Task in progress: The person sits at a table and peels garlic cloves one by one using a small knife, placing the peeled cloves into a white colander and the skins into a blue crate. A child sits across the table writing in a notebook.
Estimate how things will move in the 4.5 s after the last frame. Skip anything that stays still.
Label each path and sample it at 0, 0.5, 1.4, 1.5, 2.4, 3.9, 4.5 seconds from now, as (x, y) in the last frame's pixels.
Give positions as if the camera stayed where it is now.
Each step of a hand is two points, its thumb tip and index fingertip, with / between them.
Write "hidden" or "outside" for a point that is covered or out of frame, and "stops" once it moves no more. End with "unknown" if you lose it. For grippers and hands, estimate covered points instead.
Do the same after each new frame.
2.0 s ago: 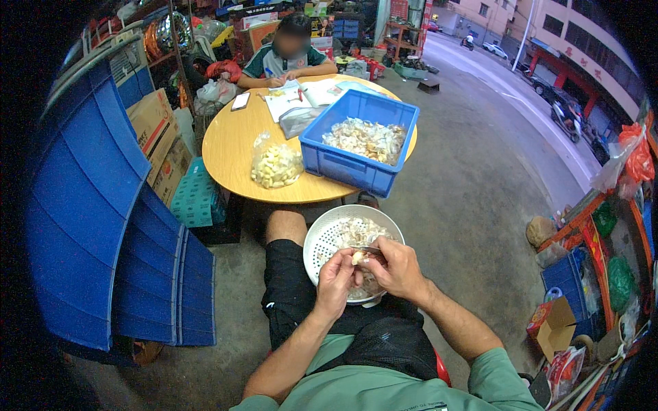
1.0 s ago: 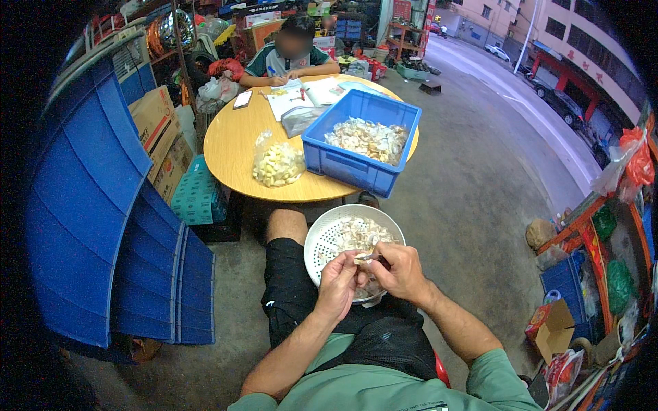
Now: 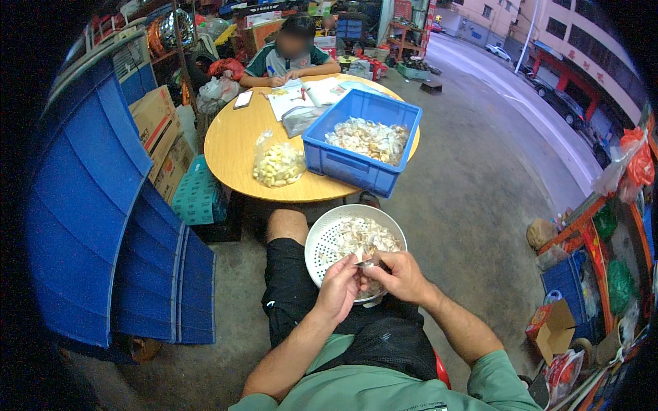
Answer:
small metal knife: (369, 263) (376, 248) (370, 249) (369, 248) (375, 258) stops
right hand: (366, 271)/(375, 272) (378, 262)/(387, 256) (373, 261)/(380, 256) (372, 260)/(378, 255) (374, 265)/(387, 258) stops

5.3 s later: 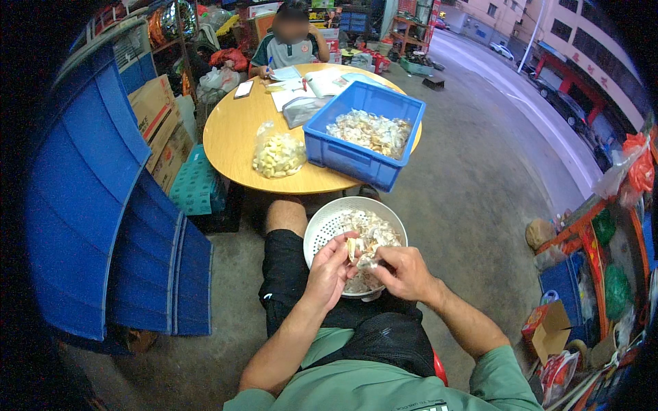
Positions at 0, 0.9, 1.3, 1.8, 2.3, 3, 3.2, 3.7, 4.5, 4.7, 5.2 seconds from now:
small metal knife: (374, 263) (369, 249) (370, 249) (365, 253) (379, 238) (368, 245) (368, 248) (362, 270) (368, 250) (366, 256) (369, 246)
right hand: (373, 269)/(382, 264) (366, 257)/(379, 253) (366, 256)/(380, 253) (360, 261)/(373, 259) (381, 249)/(391, 244) (365, 256)/(378, 249) (364, 256)/(378, 251) (361, 278)/(370, 271) (364, 258)/(377, 254) (364, 262)/(377, 257) (366, 259)/(379, 252)

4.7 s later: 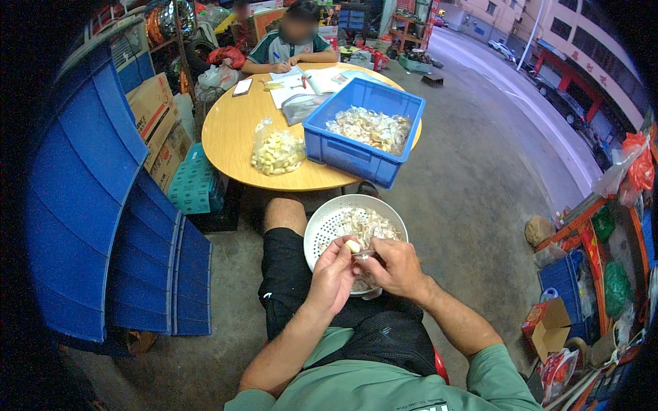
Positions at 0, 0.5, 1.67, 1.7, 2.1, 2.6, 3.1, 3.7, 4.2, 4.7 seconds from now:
small metal knife: (366, 254) (369, 243) (369, 249) (369, 249) (369, 256) (371, 242) (373, 242) (375, 243) (377, 233) (370, 244)
right hand: (364, 259)/(377, 255) (366, 257)/(380, 250) (363, 258)/(378, 255) (363, 258)/(378, 255) (366, 262)/(376, 260) (365, 254)/(379, 248) (367, 252)/(380, 248) (370, 252)/(381, 249) (378, 247)/(384, 238) (363, 254)/(376, 247)

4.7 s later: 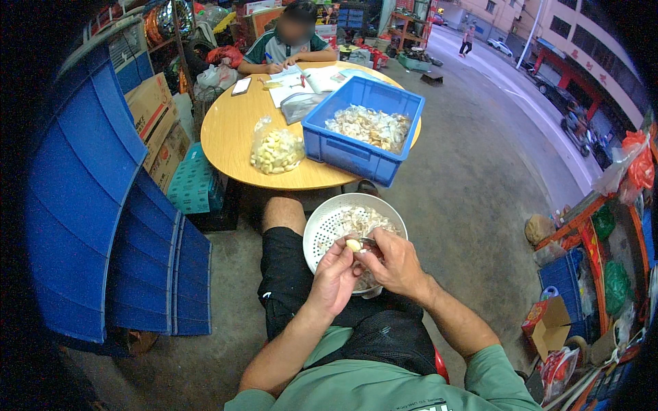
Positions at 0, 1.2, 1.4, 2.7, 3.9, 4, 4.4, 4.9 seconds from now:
left hand: (348, 249)/(355, 237) (350, 249)/(356, 235) (350, 248)/(355, 235) (353, 251)/(355, 240) (264, 139)/(267, 132) (255, 142)/(258, 136) (253, 127)/(251, 113) (277, 101)/(282, 92)
right hand: (362, 253)/(375, 246) (363, 251)/(377, 253) (369, 249)/(381, 247) (368, 250)/(380, 252) (376, 255)/(386, 253) (378, 252)/(386, 251) (381, 245)/(389, 245) (381, 243)/(388, 246)

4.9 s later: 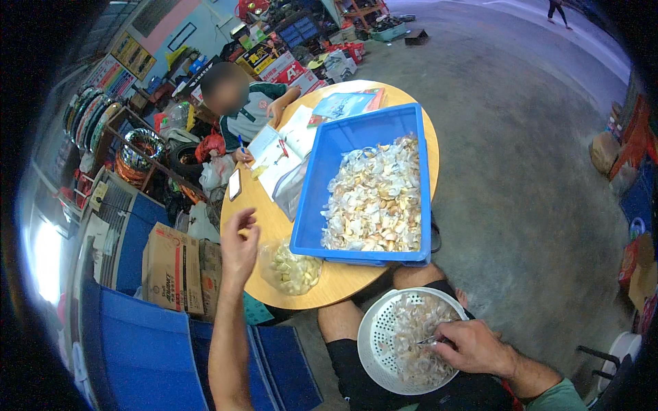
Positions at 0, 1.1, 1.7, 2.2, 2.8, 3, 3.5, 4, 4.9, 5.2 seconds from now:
small metal knife: (430, 341) (435, 339) (435, 338) (438, 338) (436, 338) (437, 338) (431, 334) (439, 328) (412, 360) (412, 363)
garlic clove: hidden hidden hidden hidden hidden hidden hidden (377, 251) (409, 356) (411, 362)
left hand: (256, 227)/(254, 212) (389, 192)/(390, 189) (378, 199)/(385, 186) (406, 206)/(410, 198) (401, 209)/(405, 199) (404, 211)/(403, 205) (390, 181)/(391, 183) (368, 241)/(376, 233) (407, 361)/(408, 351) (409, 365)/(409, 357)
right hand: (432, 350)/(443, 341) (438, 350)/(449, 343) (436, 348)/(447, 343) (438, 349)/(447, 342) (437, 348)/(448, 341) (436, 349)/(444, 341) (432, 346)/(437, 339) (439, 340)/(443, 333) (415, 369)/(427, 361) (415, 369)/(428, 364)

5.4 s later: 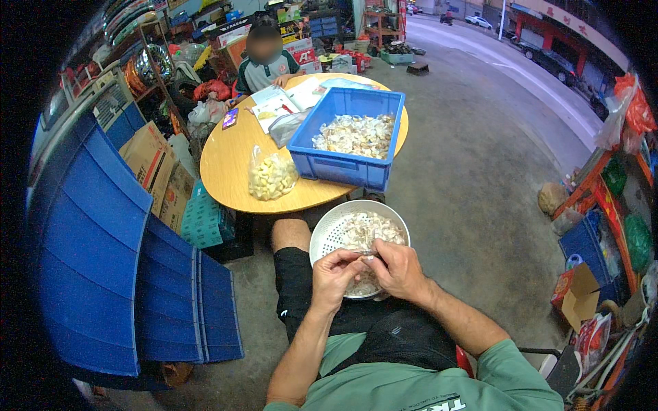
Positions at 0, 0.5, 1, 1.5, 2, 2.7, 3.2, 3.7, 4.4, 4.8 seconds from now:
small metal knife: (366, 253) (370, 247) (370, 248) (374, 243) (368, 251) (368, 256) (370, 243) (366, 255) (361, 272) (365, 246)
garlic clove: (364, 259) (363, 254) (362, 253) (354, 252) (361, 257) (358, 253) (355, 254) (360, 260) (353, 250) (357, 254)
left hand: (362, 262)/(360, 254) (358, 257)/(365, 248) (360, 260)/(363, 247) (347, 251)/(355, 242) (355, 256)/(361, 252) (354, 255)/(357, 250) (347, 253)/(354, 249) (354, 254)/(361, 253) (342, 249)/(351, 245) (345, 249)/(356, 249)
right hand: (369, 259)/(379, 256) (370, 255)/(380, 254) (370, 255)/(381, 253) (377, 252)/(388, 249) (369, 260)/(380, 252) (366, 268)/(376, 261) (375, 255)/(385, 249) (365, 261)/(379, 254) (362, 279)/(367, 270) (368, 260)/(380, 252)

